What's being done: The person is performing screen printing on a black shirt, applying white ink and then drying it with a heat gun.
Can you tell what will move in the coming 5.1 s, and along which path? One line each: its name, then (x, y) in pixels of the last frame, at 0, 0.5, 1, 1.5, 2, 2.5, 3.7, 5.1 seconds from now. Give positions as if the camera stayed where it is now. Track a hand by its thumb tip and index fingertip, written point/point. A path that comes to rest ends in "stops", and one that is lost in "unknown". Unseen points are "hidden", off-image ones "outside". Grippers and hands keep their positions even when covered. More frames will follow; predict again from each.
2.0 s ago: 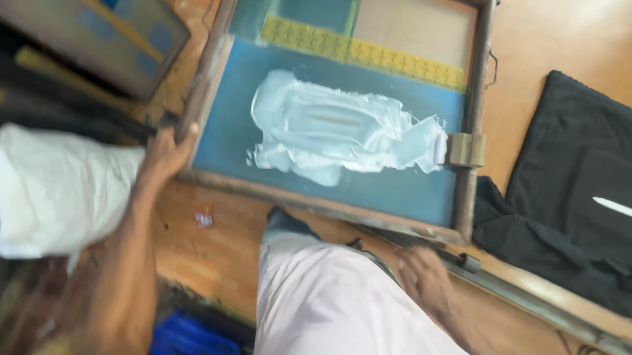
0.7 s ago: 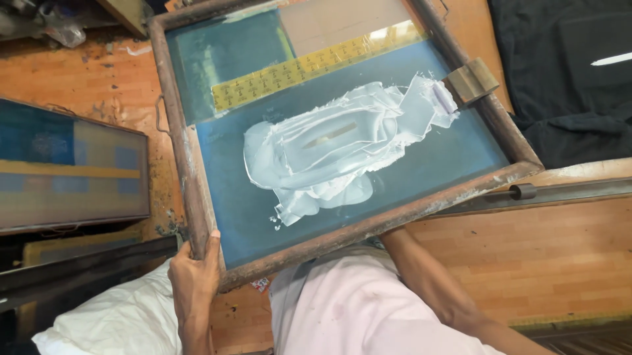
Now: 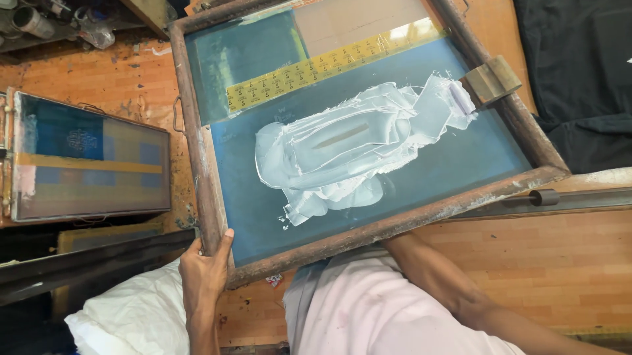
wooden screen printing frame: (338, 102) (338, 98) (339, 107) (325, 101) (342, 86) (331, 103) (339, 105) (333, 112)
small wooden squeegee: (488, 83) (488, 83) (488, 83) (488, 83) (455, 95) (495, 93) (493, 83) (486, 80)
right hand: (381, 235)/(380, 228) (356, 223)/(356, 219) (375, 246)/(376, 244) (518, 94)/(537, 84) (455, 92)/(464, 101) (483, 97)/(488, 101) (490, 88)/(491, 88) (489, 91)/(492, 90)

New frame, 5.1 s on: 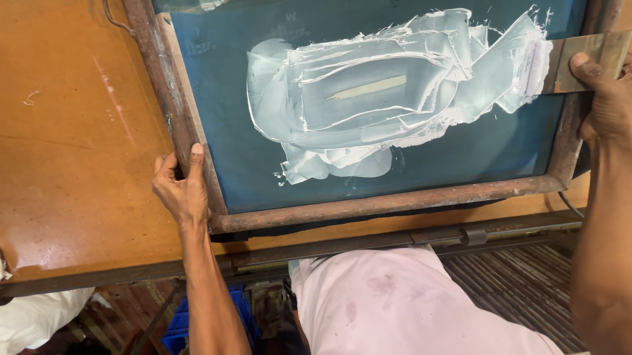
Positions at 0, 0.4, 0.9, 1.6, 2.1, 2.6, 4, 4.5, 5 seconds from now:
wooden screen printing frame: (360, 35) (361, 34) (360, 45) (358, 45) (357, 47) (358, 45) (359, 47) stops
small wooden squeegee: (581, 63) (584, 62) (585, 61) (578, 62) (583, 60) (578, 66) (582, 64) (391, 85) (360, 80)
left hand: (201, 146)/(197, 153) (204, 146)/(199, 154) (206, 148)/(188, 139) stops
right hand: (572, 67)/(576, 60) (572, 64)/(577, 57) (577, 61)/(581, 53) (574, 61)/(579, 55) (579, 60)/(582, 57) (573, 61)/(577, 59) (576, 66)/(598, 55) (402, 94)/(395, 68) (380, 82)/(358, 68)

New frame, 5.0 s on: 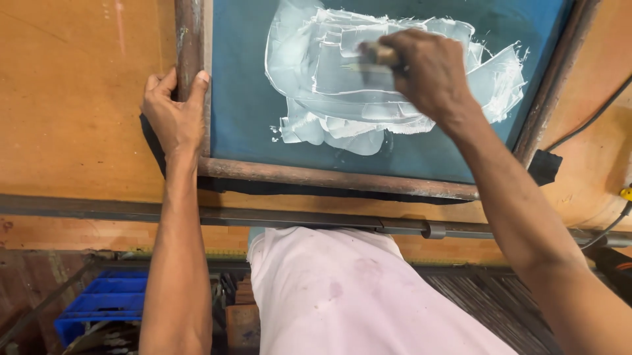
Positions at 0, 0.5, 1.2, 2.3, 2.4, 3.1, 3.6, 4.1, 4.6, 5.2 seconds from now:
wooden screen printing frame: (385, 28) (393, 29) (384, 10) (384, 23) (384, 19) (382, 11) (382, 11) (388, 12) stops
small wooden squeegee: (377, 57) (353, 79) (425, 84) (451, 133) (456, 130) (380, 77) (437, 83) (358, 65) (348, 77) (405, 82)
right hand: (396, 62)/(381, 43) (377, 66)/(355, 61) (438, 88)/(415, 85) (459, 136)/(433, 132) (466, 127)/(436, 127) (388, 81)/(371, 81) (444, 72)/(423, 78) (373, 53)/(355, 54) (360, 64)/(344, 69) (416, 90)/(392, 86)

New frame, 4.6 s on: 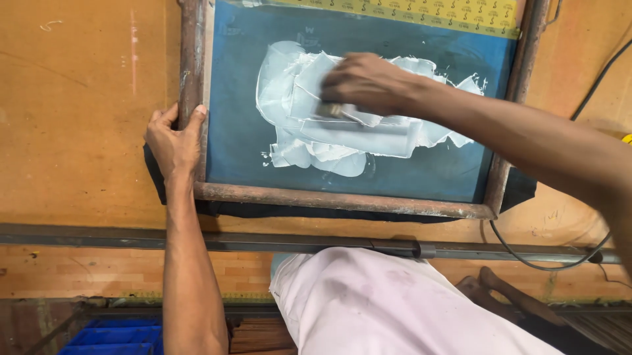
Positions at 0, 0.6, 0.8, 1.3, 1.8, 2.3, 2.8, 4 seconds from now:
small wooden squeegee: (331, 105) (384, 104) (412, 110) (326, 95) (407, 108) (313, 99) (380, 99) (502, 112)
right hand: (341, 93)/(327, 98) (392, 114)/(371, 111) (416, 116)/(393, 111) (329, 101)/(322, 99) (417, 119)/(390, 113) (313, 101)/(313, 100) (385, 114)/(365, 108) (493, 115)/(525, 112)

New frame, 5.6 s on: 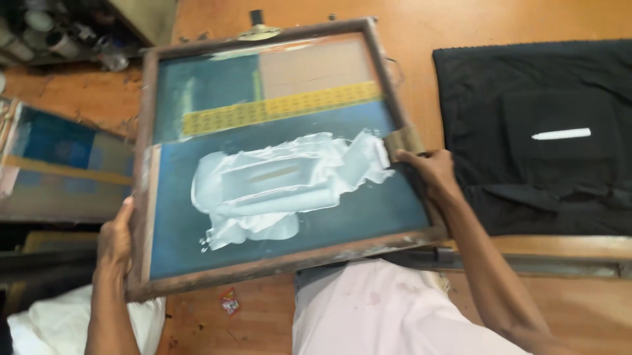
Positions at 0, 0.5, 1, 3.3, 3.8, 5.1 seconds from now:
wooden screen printing frame: (276, 138) (348, 82) hidden outside stops
small wooden squeegee: (400, 146) (410, 148) (431, 143) stops
right hand: (402, 155)/(408, 160) (394, 165)/(409, 171) (472, 195)/(471, 181) unknown

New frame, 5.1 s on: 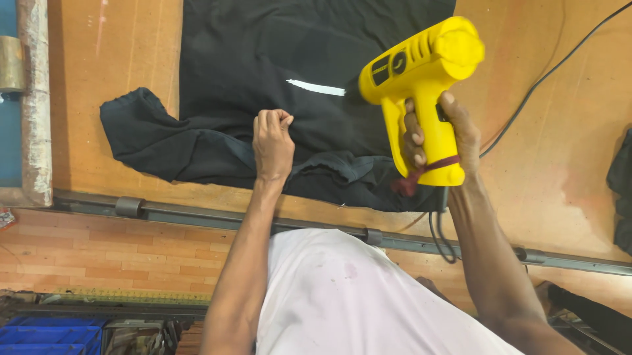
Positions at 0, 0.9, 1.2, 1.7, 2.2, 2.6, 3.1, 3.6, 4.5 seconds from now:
black shirt: (306, 104) (296, 108) (294, 111) (293, 109) (297, 106) (301, 104) (295, 106) (303, 102) (322, 87)
yellow heat gun: (423, 84) (376, 60) (354, 56) (335, 55) (377, 65) (412, 78) (352, 55) (410, 76) (506, 61)
left hand: (290, 114)/(285, 117) (218, 94)/(214, 105) (222, 94)/(216, 104) (221, 94)/(218, 105) (221, 94)/(218, 100) (220, 93)/(217, 102) (220, 94)/(217, 102) (221, 94)/(218, 101) (238, 77)/(219, 59)
right hand: (459, 91)/(418, 109) (410, 56)/(375, 85) (386, 49)/(353, 77) (363, 52)/(334, 82) (402, 77)/(371, 95) (448, 88)/(411, 104) (379, 59)/(346, 81) (435, 86)/(400, 100) (478, 94)/(501, 79)

